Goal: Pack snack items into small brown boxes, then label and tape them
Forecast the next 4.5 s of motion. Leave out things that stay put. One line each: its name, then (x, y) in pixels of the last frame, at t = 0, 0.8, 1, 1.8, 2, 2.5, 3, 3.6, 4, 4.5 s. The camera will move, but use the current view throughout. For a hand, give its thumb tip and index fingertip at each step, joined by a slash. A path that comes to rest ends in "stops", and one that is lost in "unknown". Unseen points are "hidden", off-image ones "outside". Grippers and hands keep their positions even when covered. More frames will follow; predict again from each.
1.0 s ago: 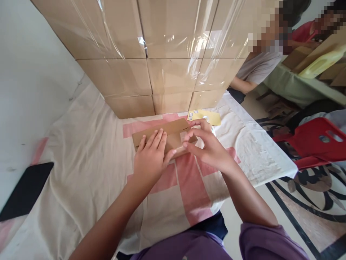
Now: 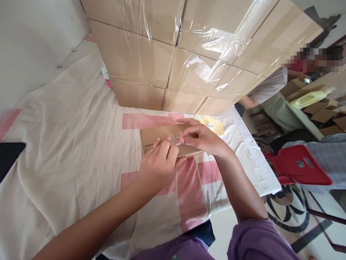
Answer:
small brown cardboard box: (169, 141) (166, 141) (166, 141) (168, 142) (168, 142) (171, 141) (169, 140) (168, 140) (158, 142) (153, 141)
small label sticker: hidden hidden hidden hidden hidden hidden hidden (205, 115) (199, 149) (197, 156)
left hand: (186, 155)/(173, 154) (183, 155)/(180, 144) (183, 156)/(179, 144) (184, 155)/(179, 145) (183, 155)/(179, 145) (182, 156)/(179, 145) (182, 155)/(180, 145) (179, 153)/(179, 143) (162, 152)/(171, 144) (161, 153)/(172, 144)
right hand: (178, 141)/(179, 144) (180, 139)/(179, 143) (179, 139)/(179, 142) (175, 135)/(175, 127) (175, 128)/(178, 128) (209, 114)/(208, 117) (202, 117)/(204, 116) (205, 114)/(206, 116) (201, 151)/(202, 150) (195, 160)/(198, 156)

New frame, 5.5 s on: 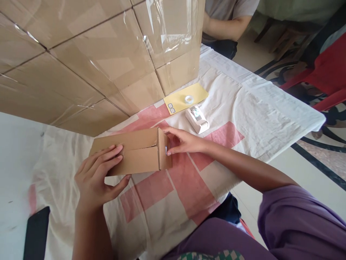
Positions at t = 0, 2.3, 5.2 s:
small brown cardboard box: (132, 152) (242, 79) (213, 55)
left hand: (125, 168)/(122, 160) (169, 159)/(179, 152) (44, 118)/(44, 117)
right hand: (166, 155)/(157, 136) (233, 107)/(279, 83) (15, 105)/(4, 98)

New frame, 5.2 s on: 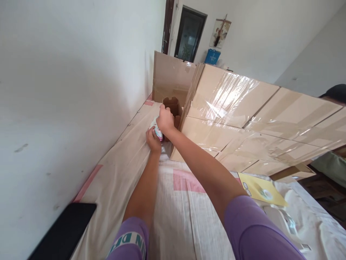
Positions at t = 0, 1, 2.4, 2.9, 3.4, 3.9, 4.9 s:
small brown cardboard box: (172, 110) (158, 118) (127, 57) outside outside stops
pink and white soft packet: (157, 130) (145, 130) hidden (242, 217) (272, 252) (271, 259) (239, 208)
left hand: (157, 128)/(154, 126) (138, 129)/(138, 128) unknown
right hand: (163, 118)/(160, 111) (165, 120)/(171, 117) (164, 162)/(170, 147) outside unknown

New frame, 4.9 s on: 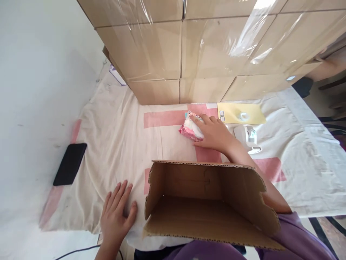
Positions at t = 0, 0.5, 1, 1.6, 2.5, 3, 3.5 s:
small brown cardboard box: (208, 204) (208, 204) (208, 204) (208, 204) (170, 206) (190, 207) (190, 200)
pink and white soft packet: (193, 127) (211, 125) hidden outside (170, 228) (177, 212) (177, 184)
left hand: (132, 201)/(130, 184) (132, 201)/(130, 184) (132, 199)/(130, 184) (133, 201)/(127, 187) (166, 236)/(174, 246) (166, 246)/(177, 251) (169, 233)/(177, 240)
right hand: (192, 139)/(190, 115) (209, 116)/(205, 107) outside/(208, 181) (195, 256)/(173, 176) (193, 236)/(171, 207) (198, 222)/(181, 201) (190, 193)/(174, 173)

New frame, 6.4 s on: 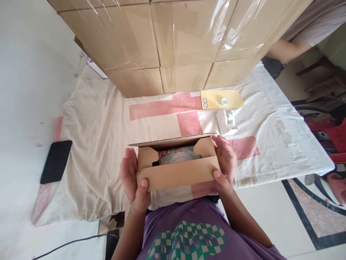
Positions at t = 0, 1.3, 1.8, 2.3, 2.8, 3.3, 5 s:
small brown cardboard box: (177, 163) (176, 163) (172, 158) (168, 142) (162, 145) stops
left hand: (144, 178)/(124, 160) (199, 182)/(199, 160) (201, 170)/(200, 151) (197, 154)/(196, 134) (233, 139)/(235, 117) (232, 135)/(232, 114) (233, 133)/(231, 116)
right hand: (201, 172)/(208, 144) (220, 171)/(207, 153) (249, 131)/(244, 128) (232, 125)/(235, 128) (228, 122)/(230, 127) (232, 120)/(231, 123) (238, 133)/(235, 143)

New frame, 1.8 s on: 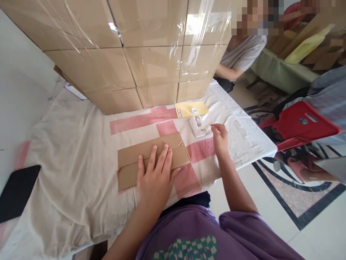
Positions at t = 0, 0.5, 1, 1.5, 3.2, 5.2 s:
small brown cardboard box: (152, 160) (147, 146) (141, 150) stops
left hand: (177, 165)/(173, 148) (172, 152)/(167, 135) (205, 139)/(201, 121) (204, 135)/(199, 119) stops
right hand: (211, 129)/(208, 128) (201, 127)/(204, 130) (198, 125)/(201, 129) (200, 124)/(201, 126) (206, 133)/(206, 141) (207, 133)/(207, 139)

